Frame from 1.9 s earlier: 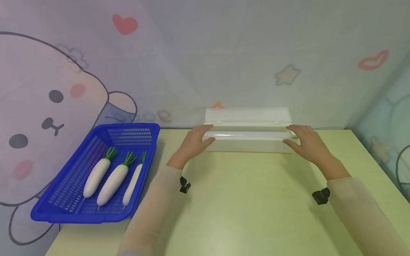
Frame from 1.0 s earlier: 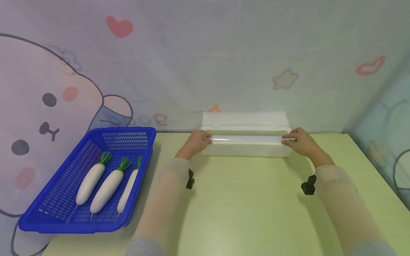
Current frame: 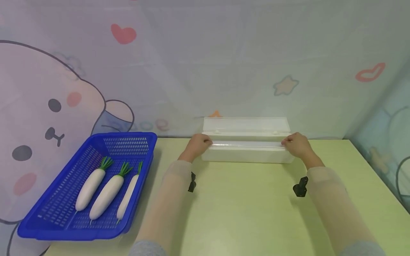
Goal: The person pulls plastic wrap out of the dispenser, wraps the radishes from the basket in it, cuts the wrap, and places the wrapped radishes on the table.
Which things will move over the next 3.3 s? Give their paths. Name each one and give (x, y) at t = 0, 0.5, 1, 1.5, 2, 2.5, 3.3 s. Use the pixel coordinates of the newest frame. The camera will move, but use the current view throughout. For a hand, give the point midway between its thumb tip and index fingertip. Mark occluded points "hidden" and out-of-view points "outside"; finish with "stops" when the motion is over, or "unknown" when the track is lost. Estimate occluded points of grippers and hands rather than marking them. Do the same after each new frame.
clear plastic wrap: (247, 144) (247, 142) (248, 139) (247, 138) (248, 136) (248, 133) (249, 131)
left hand: (210, 143) (210, 137) (209, 135) (209, 129) (209, 125) (209, 121) (209, 115)
right hand: (276, 142) (277, 138) (279, 134) (278, 130) (280, 126) (281, 122) (283, 116)

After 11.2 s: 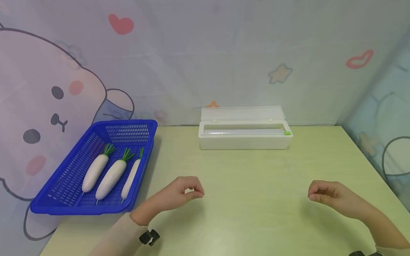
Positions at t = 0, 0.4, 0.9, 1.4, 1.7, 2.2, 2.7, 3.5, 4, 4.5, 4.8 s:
clear plastic wrap: (250, 167) (250, 169) (250, 171) (248, 172) stops
left hand: (202, 192) (204, 198) (204, 200) (203, 202) (203, 203) (203, 204) (202, 202) (165, 163) (135, 154) (127, 157) (129, 161)
right hand: (303, 194) (299, 200) (294, 202) (289, 205) (288, 206) stops

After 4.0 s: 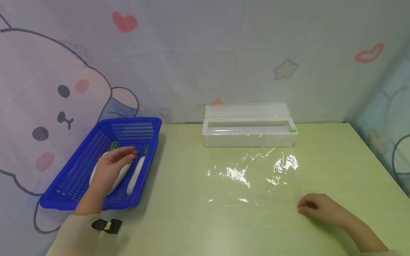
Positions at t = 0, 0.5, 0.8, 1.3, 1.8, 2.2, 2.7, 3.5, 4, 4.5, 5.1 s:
white radish with green leaves: (136, 175) (136, 175) (136, 175) (136, 175) (137, 174) (136, 173) (131, 165) (132, 146) (169, 142) (203, 146) (236, 162)
left hand: (139, 152) (132, 154) (134, 158) (138, 166) (139, 170) (138, 170) (133, 161) (133, 144) (168, 143) (198, 148) (228, 162)

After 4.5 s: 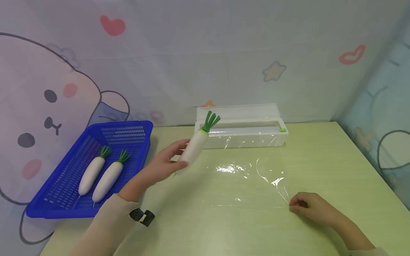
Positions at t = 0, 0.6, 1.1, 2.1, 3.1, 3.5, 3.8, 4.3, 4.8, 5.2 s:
white radish with green leaves: (193, 148) (228, 163) (239, 172) (243, 182) stops
left hand: (189, 150) (220, 164) (230, 171) (235, 178) (236, 178) (236, 171) (222, 171) (211, 197) (207, 200) (206, 198)

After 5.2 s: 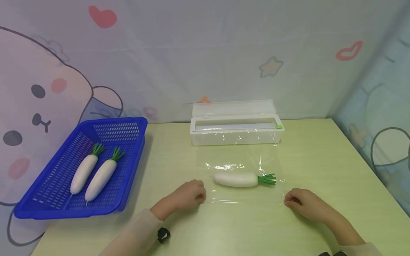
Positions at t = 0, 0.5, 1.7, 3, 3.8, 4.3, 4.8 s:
left hand: (202, 196) (200, 192) (201, 176) (202, 177) (200, 171) (217, 171) (235, 191)
right hand: (278, 199) (281, 193) (278, 175) (274, 176) (281, 170) (273, 166) (249, 185)

